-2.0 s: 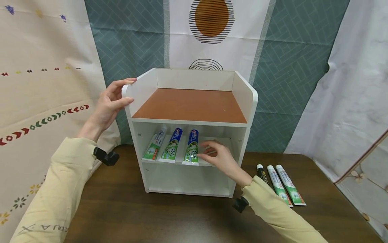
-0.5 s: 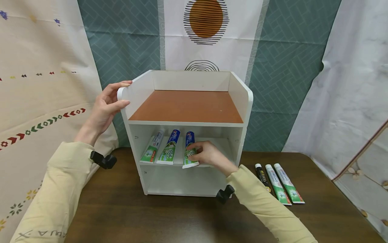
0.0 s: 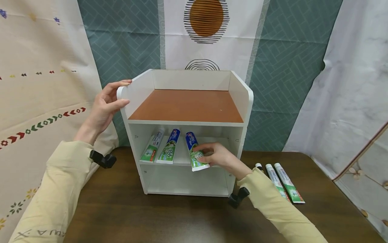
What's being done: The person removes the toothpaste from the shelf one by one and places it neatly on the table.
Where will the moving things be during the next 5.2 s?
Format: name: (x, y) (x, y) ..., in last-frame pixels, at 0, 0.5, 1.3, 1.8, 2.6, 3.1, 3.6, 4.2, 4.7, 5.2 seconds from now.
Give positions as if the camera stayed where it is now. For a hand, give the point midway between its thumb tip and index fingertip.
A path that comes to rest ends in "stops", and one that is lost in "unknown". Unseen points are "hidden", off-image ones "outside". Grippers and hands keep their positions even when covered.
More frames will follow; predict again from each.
blue and green toothpaste tube: (195, 152) (201, 167) (241, 188) (269, 187) (296, 182) (302, 179) (305, 181) (301, 181) stops
right hand: (193, 156) (206, 170) (251, 186) (280, 187) (306, 185) (307, 185) (306, 188) (304, 188) (305, 189) (294, 175)

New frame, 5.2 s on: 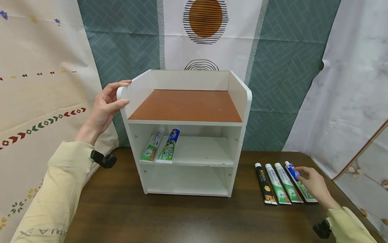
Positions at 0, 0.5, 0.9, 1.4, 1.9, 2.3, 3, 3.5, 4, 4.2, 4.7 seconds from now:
blue and green toothpaste tube: (169, 146) (169, 146) (169, 146) (169, 146) (169, 146) (169, 146) (168, 147) (169, 146) (181, 149) (185, 151) (194, 162)
right hand: (294, 174) (263, 168) (251, 168) (229, 168) (200, 157) (177, 153) (161, 151) (164, 150) (178, 151) (185, 153) (198, 165)

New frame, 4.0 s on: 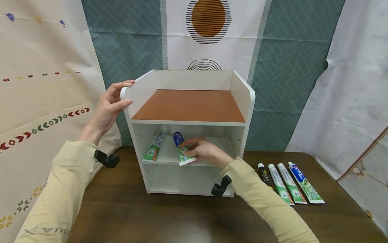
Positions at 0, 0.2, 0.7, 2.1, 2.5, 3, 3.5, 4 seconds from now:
blue and green toothpaste tube: (183, 149) (188, 151) (197, 162) (254, 192) (268, 190) (285, 184) (293, 177) (307, 176)
right hand: (180, 151) (187, 153) (201, 164) (266, 188) (283, 188) (298, 185) (302, 181) (315, 181)

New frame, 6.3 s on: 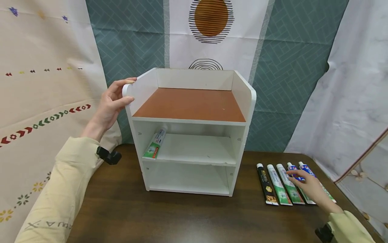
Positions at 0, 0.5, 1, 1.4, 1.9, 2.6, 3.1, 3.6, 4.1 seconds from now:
white and green toothpaste tube: (155, 143) (155, 143) (155, 143) (155, 143) (155, 143) (155, 143) (152, 143) (151, 143) (161, 148)
right hand: (287, 176) (258, 177) (240, 181) (219, 177) (190, 159) (156, 148) (148, 148) (147, 148) (161, 149)

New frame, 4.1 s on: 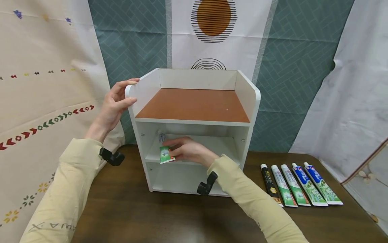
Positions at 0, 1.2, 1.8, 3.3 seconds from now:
white and green toothpaste tube: (164, 148) (216, 177) (250, 186) (296, 183)
right hand: (163, 150) (224, 179) (259, 186) (305, 186)

